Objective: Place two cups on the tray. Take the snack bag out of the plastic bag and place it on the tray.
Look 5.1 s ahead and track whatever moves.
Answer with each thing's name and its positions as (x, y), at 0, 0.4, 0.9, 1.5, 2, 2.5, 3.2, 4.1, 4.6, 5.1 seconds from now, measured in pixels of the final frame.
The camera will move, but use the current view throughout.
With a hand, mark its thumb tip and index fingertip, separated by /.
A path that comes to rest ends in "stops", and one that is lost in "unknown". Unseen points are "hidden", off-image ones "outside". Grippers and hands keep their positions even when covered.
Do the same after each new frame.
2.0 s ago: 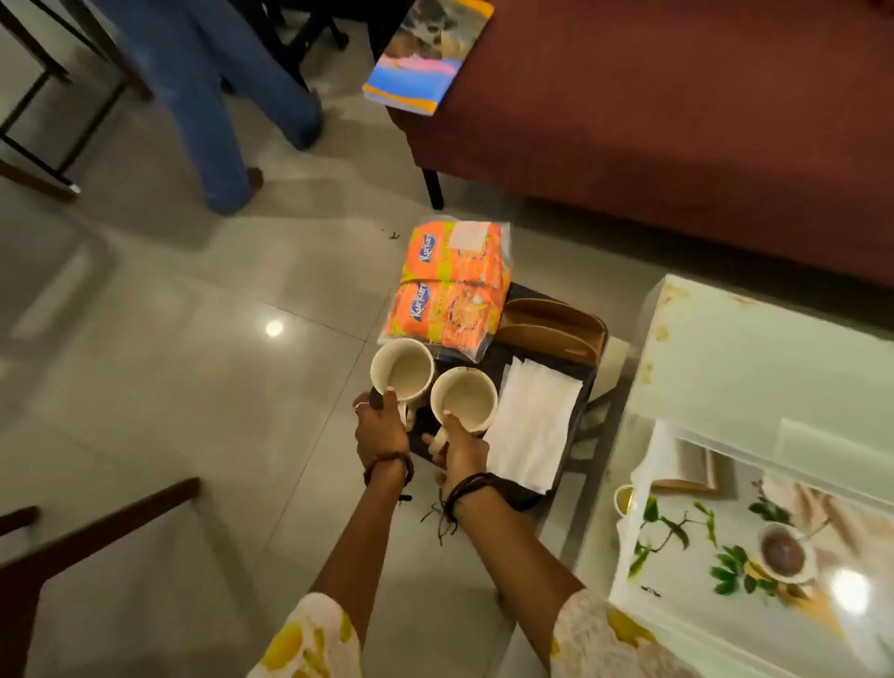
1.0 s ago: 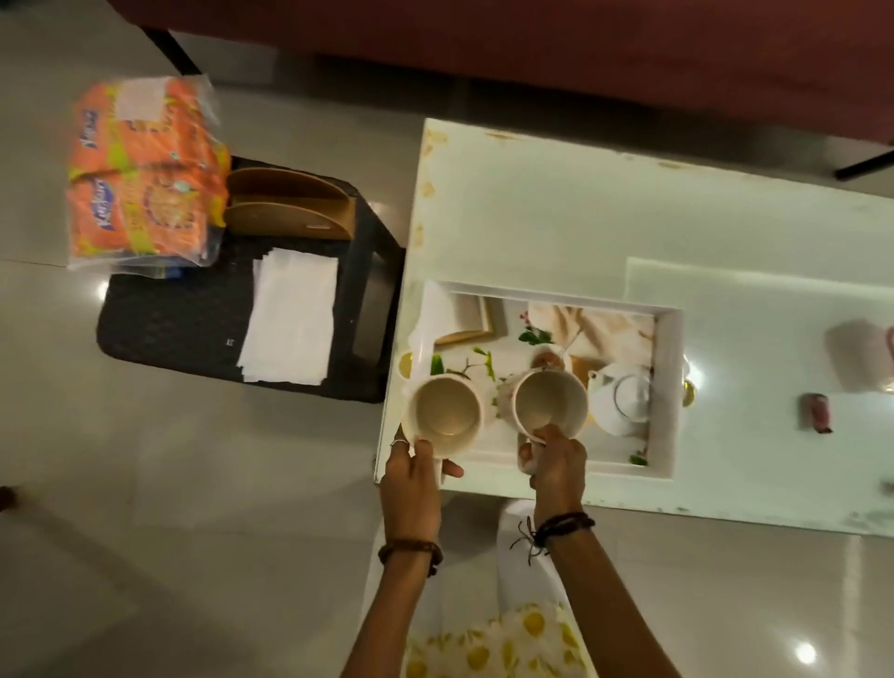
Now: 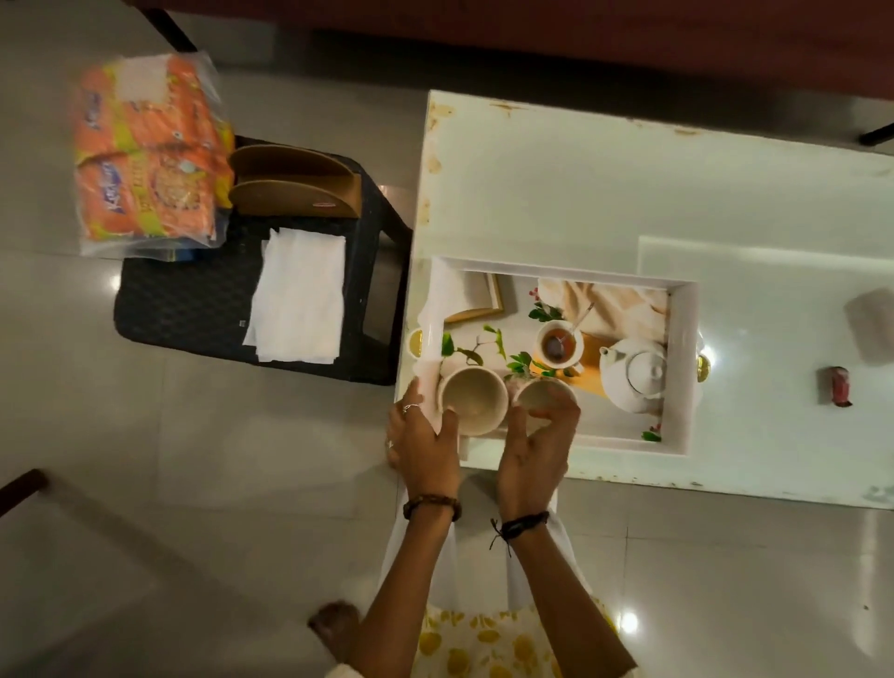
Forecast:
clear zip bag with blue seal: (151, 157) (151, 157) (160, 156) (87, 222) (457, 244) (665, 244) (645, 302) (642, 289) (688, 280) (618, 289)
orange Kurkure snack packet: (144, 108) (144, 108) (145, 111) (72, 168) (370, 231) (687, 298) (631, 354) (603, 329) (600, 333) (699, 308)
orange Kurkure snack packet: (147, 196) (147, 196) (165, 193) (128, 273) (362, 235) (654, 186) (609, 238) (592, 225) (596, 231) (561, 247)
left hand: (449, 407)/(418, 381) (285, 317)/(285, 299) (142, 189)/(85, 181) (107, 270)/(15, 223) (387, 318)/(432, 271) (666, 263)/(545, 236) (596, 311)/(593, 305) (570, 288)/(563, 277) (569, 278)/(553, 272) (528, 276)/(515, 278)
right hand: (518, 402)/(543, 394) (299, 280)/(292, 273) (161, 197)/(210, 209) (167, 309)/(172, 299) (491, 293)/(516, 176) (745, 242)/(778, 257) (754, 266)/(698, 275) (742, 265)/(738, 275) (789, 284)/(751, 261) (761, 257)/(779, 257)

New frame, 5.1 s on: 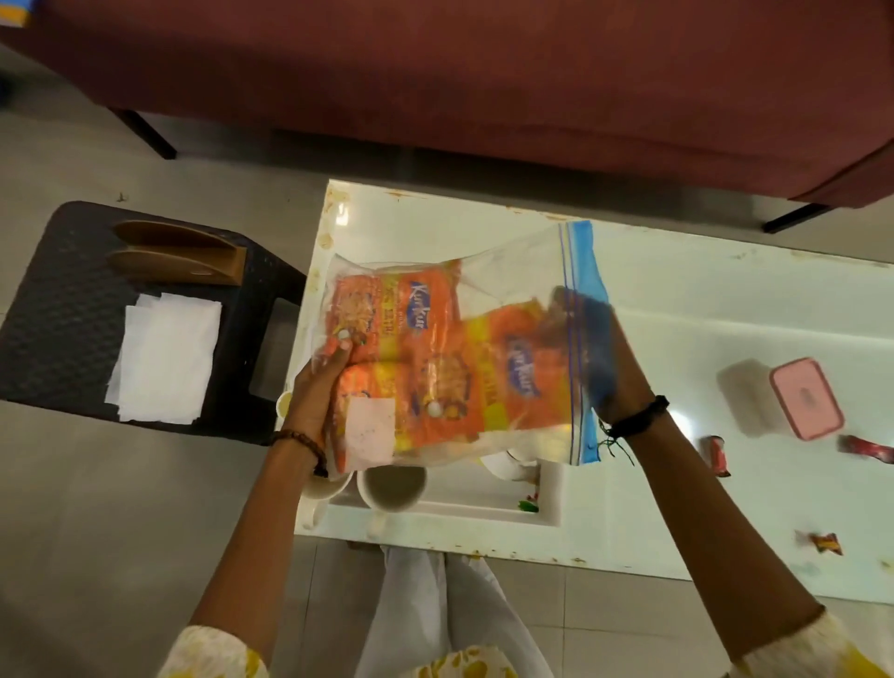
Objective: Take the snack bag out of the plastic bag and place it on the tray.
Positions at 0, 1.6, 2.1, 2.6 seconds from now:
clear zip bag with blue seal: (458, 352) (439, 373) (487, 387) (459, 384)
orange Kurkure snack packet: (500, 370) (491, 335) stops
orange Kurkure snack packet: (395, 313) (392, 321) (433, 328) (534, 345)
orange Kurkure snack packet: (380, 405) (391, 414) (417, 424) (390, 417)
left hand: (354, 338)/(361, 341) (345, 342)/(362, 348) (392, 347)/(391, 345) (353, 349)/(364, 345)
right hand: (548, 324)/(554, 324) (518, 341)/(498, 329) unknown

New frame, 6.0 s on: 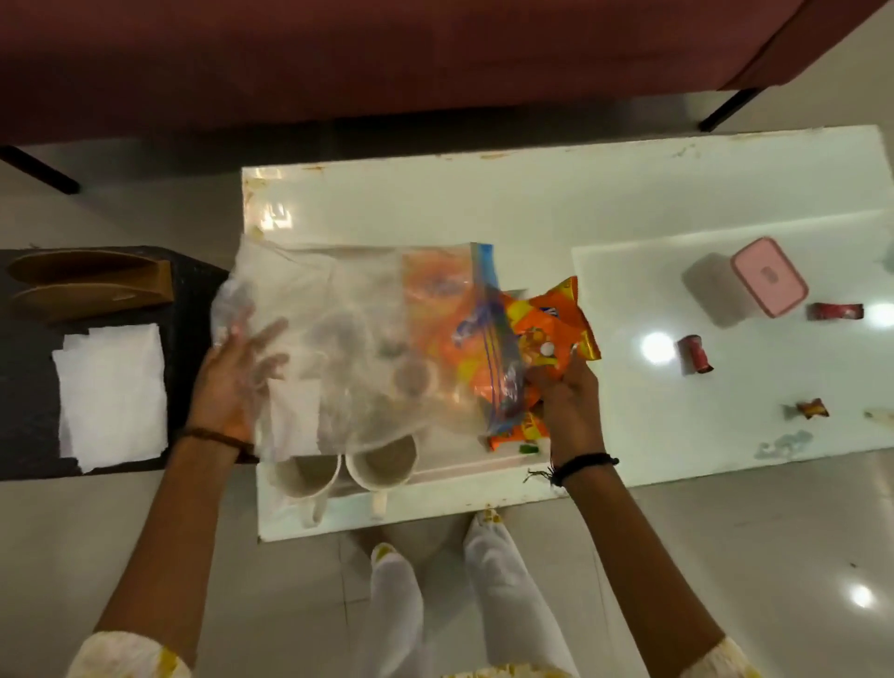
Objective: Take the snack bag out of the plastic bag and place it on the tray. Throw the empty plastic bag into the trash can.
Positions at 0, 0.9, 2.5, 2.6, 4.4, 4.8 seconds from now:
clear zip bag with blue seal: (366, 350) (281, 371) hidden (408, 447) outside outside
orange Kurkure snack packet: (510, 350) (467, 472) (461, 452) stops
left hand: (234, 323)/(260, 303) (175, 363)/(204, 327) unknown
right hand: (532, 361)/(539, 338) (438, 513)/(464, 506) unknown

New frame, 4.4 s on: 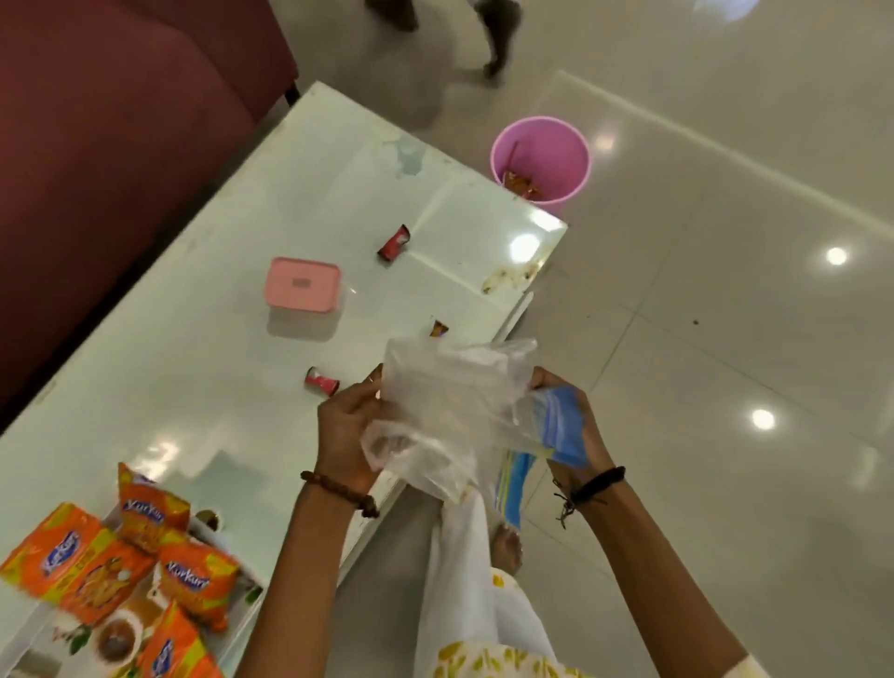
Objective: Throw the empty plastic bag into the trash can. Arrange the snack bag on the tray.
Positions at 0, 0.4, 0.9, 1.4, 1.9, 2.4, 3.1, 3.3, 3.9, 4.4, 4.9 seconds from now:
clear zip bag with blue seal: (468, 419) (494, 316) (527, 166) (553, 102) (543, 161) (539, 88) hidden hidden hidden hidden hidden
orange Kurkure snack packet: (148, 509) (148, 509) (148, 509) (148, 509) (148, 509) (148, 509) (148, 509) (148, 509) (148, 509) (149, 501) (168, 496)
orange Kurkure snack packet: (196, 577) (196, 577) (196, 577) (196, 577) (196, 577) (196, 577) (196, 577) (196, 577) (241, 548) (212, 577) (212, 577)
orange Kurkure snack packet: (170, 650) (170, 650) (170, 650) (170, 650) (170, 650) (170, 650) (170, 650) (170, 650) outside outside outside
left hand: (390, 383)/(407, 407) (453, 317)/(431, 264) (491, 167)/(495, 137) (532, 144)/(524, 92) (536, 178)/(524, 159) (512, 131)/(510, 134) (216, 633)/(198, 639) outside (199, 630)/(161, 626) (176, 601)/(111, 607) (127, 595)/(95, 590)
right hand: (496, 372)/(516, 382) (553, 280)/(542, 274) (534, 190)/(568, 176) (573, 129)/(576, 88) (566, 167)/(554, 164) (515, 125)/(510, 132) (195, 559)/(187, 559) (151, 636)/(146, 638) (213, 615)/(204, 587) (132, 577)/(113, 561) (128, 569)/(104, 556)

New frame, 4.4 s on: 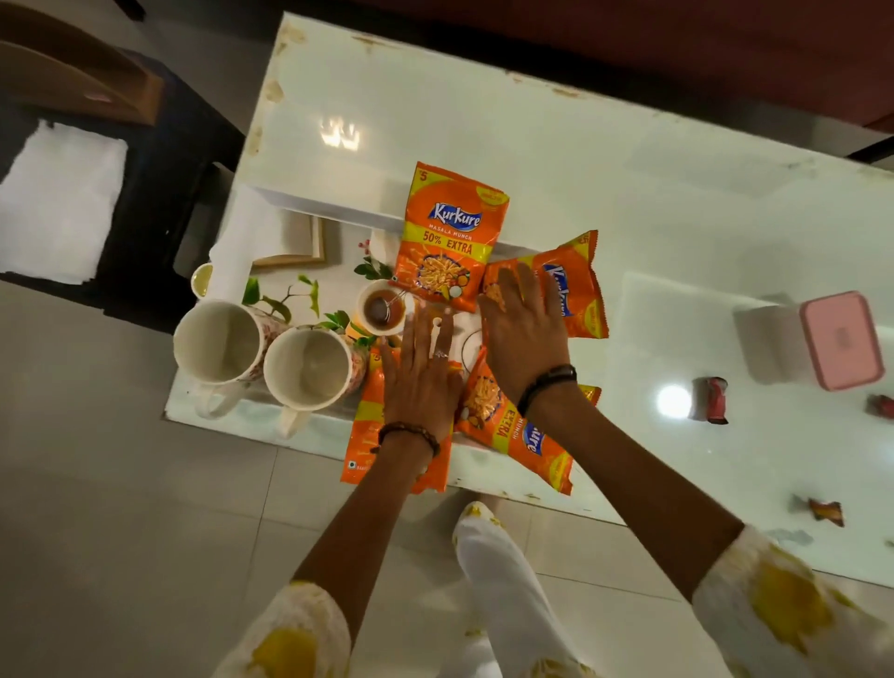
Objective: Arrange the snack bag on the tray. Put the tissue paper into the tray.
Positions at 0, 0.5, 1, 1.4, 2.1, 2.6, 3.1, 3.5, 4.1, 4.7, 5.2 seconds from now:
orange Kurkure snack packet: (552, 291) (554, 303) (567, 317) stops
brown wooden napkin holder: (77, 67) (77, 67) (77, 67) (77, 67) (111, 62) (353, 286) (314, 294) (336, 296) stops
stack of white tissues: (59, 203) (59, 203) (59, 203) (59, 203) (59, 203) (59, 203) (59, 203) (68, 198) (146, 253) (243, 309) (307, 293)
left hand: (457, 362)/(446, 310) (464, 322)/(442, 277) (435, 300)/(419, 238) (174, 169)/(187, 143) outside (227, 245)/(243, 244) (153, 229)/(177, 223) (19, 223)/(36, 213) (75, 204)/(79, 203) (168, 263)/(132, 244) (217, 265)/(225, 244)
right hand: (487, 320)/(482, 285) (489, 310)/(485, 274) (450, 282)/(437, 232) (223, 189)/(213, 160) (117, 53)/(119, 51) (349, 295)/(337, 283) (218, 227)/(198, 224) (52, 239)/(135, 232) (113, 216)/(135, 203) (302, 311)/(245, 281) (337, 313)/(356, 295)

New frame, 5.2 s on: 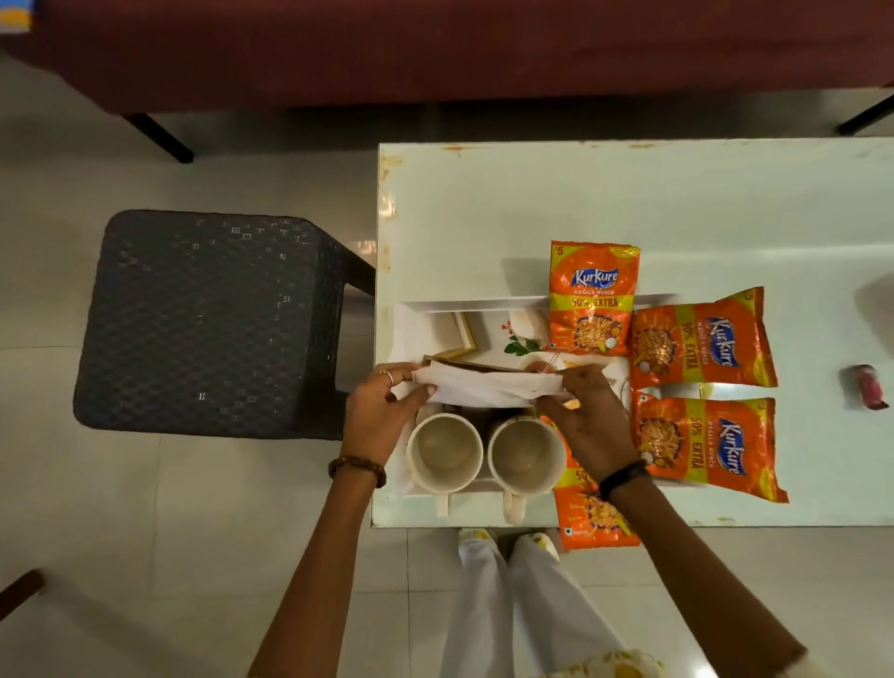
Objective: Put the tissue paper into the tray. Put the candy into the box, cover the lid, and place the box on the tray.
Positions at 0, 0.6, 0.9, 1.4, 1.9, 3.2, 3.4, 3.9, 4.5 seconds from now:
stack of white tissues: (487, 384) (480, 388) (481, 393) (671, 283) stops
white printed serving tray: (531, 391) (531, 391) (531, 391) (531, 391) (570, 372) (705, 294) stops
left hand: (428, 385)/(423, 364) (421, 390)/(433, 380) (420, 392)/(426, 378) (394, 455)/(387, 437) (424, 450)/(420, 429) (578, 368)/(551, 350) (685, 422)/(692, 394) outside outside
right hand: (539, 400)/(545, 379) (554, 394)/(533, 389) (570, 392)/(550, 375) (677, 502)/(678, 506) (698, 473)/(709, 473) (851, 386)/(834, 382) outside/(886, 407) outside outside

